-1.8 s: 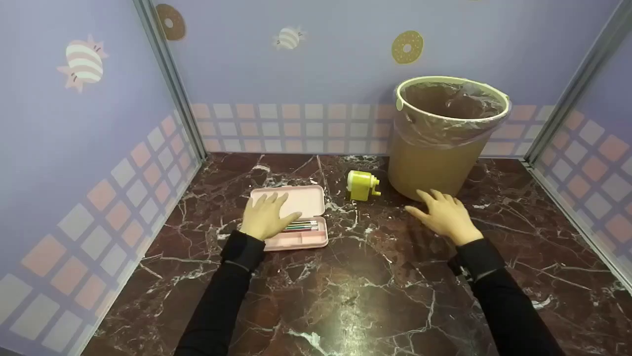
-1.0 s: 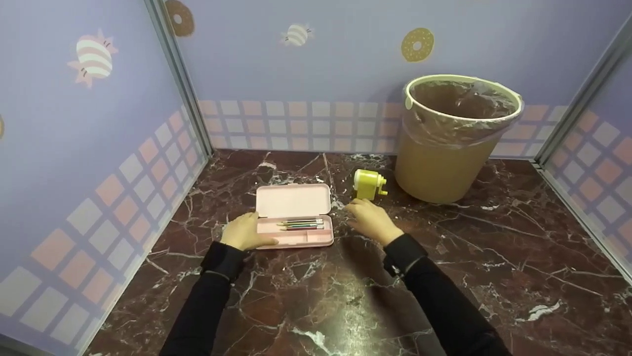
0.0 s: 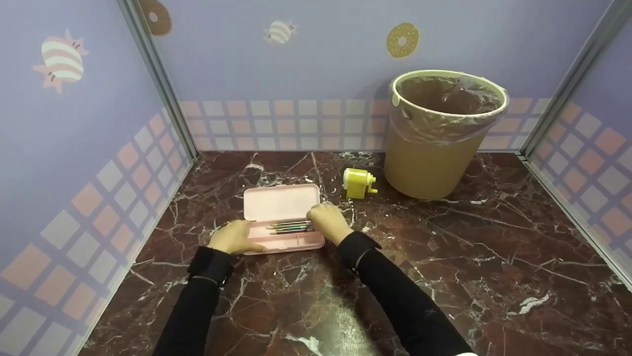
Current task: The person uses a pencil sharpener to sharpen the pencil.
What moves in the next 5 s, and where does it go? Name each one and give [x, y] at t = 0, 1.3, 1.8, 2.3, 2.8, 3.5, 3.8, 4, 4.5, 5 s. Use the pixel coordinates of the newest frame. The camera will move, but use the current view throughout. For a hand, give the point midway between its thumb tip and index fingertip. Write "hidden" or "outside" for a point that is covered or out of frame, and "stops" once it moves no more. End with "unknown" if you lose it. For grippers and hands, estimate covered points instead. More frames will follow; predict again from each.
dark patterned pencil: [293, 222] [293, 223] [294, 223] [302, 216] [330, 204] [357, 198] [357, 200] [356, 201] stops
left hand: [256, 236] [255, 237] [254, 238] [255, 236] [255, 237] [296, 208] [335, 201] [346, 203] stops
right hand: [312, 216] [306, 217] [309, 217] [319, 213] [342, 210] [362, 209] [363, 211] [361, 213] stops

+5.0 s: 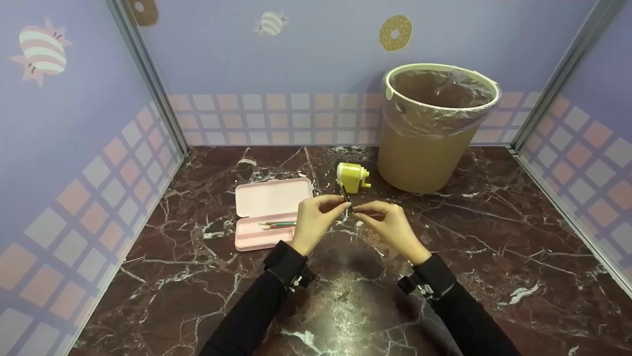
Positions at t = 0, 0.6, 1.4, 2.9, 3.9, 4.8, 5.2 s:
dark patterned pencil: [346, 197] [349, 197] [350, 205] [343, 215] [337, 219] [334, 215] [330, 212]
yellow crank pencil sharpener: [352, 177] [352, 177] [352, 177] [352, 177] [350, 176] [350, 180] [357, 190]
left hand: [345, 198] [335, 199] [335, 202] [326, 212] [319, 216] [316, 213] [313, 211]
right hand: [352, 210] [359, 201] [353, 203] [360, 212] [355, 168] [354, 174] [361, 185]

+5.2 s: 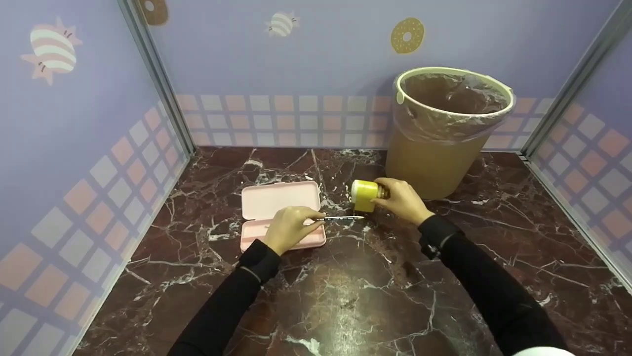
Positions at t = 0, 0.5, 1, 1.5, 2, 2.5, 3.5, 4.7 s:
dark patterned pencil: [338, 218] [339, 215] [337, 225] [339, 233] [345, 235] [351, 235] [359, 234] hidden
yellow crank pencil sharpener: [365, 195] [380, 216] [381, 239] [384, 241] [383, 241] [384, 241] [384, 241] [374, 241]
left hand: [320, 216] [320, 214] [319, 223] [321, 230] [327, 232] [333, 231] [347, 231] [366, 237]
right hand: [369, 190] [385, 211] [388, 232] [388, 234] [388, 233] [388, 233] [388, 234] [376, 234]

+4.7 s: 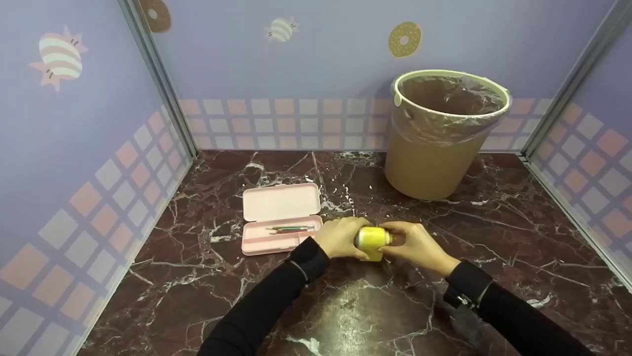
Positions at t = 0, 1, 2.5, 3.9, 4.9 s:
right hand: [375, 235] [371, 236] [380, 254] [387, 240] [383, 220]

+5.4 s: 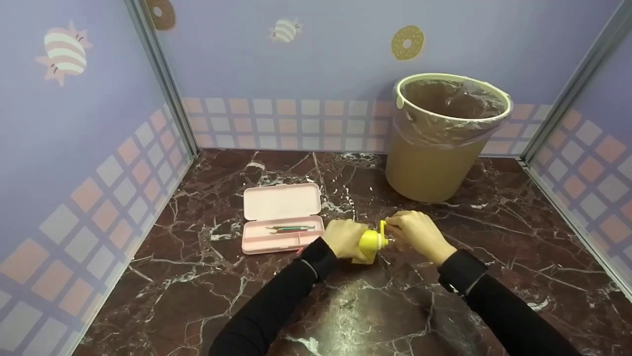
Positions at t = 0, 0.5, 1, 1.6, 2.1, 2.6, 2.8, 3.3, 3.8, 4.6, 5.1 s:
right hand: [382, 222] [380, 226] [382, 240] [378, 253] [380, 259] [382, 261] [383, 261] [386, 258] [389, 254] [390, 244] [388, 229]

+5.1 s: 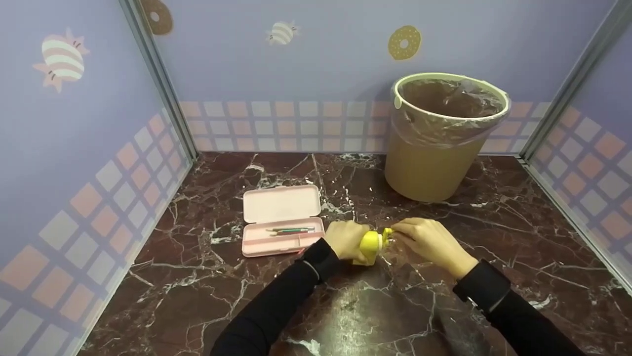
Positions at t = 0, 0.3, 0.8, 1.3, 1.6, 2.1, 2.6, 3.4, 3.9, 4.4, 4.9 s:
right hand: [388, 229] [387, 226] [382, 221] [382, 224] [381, 226] [382, 237] [382, 251] [382, 258] stops

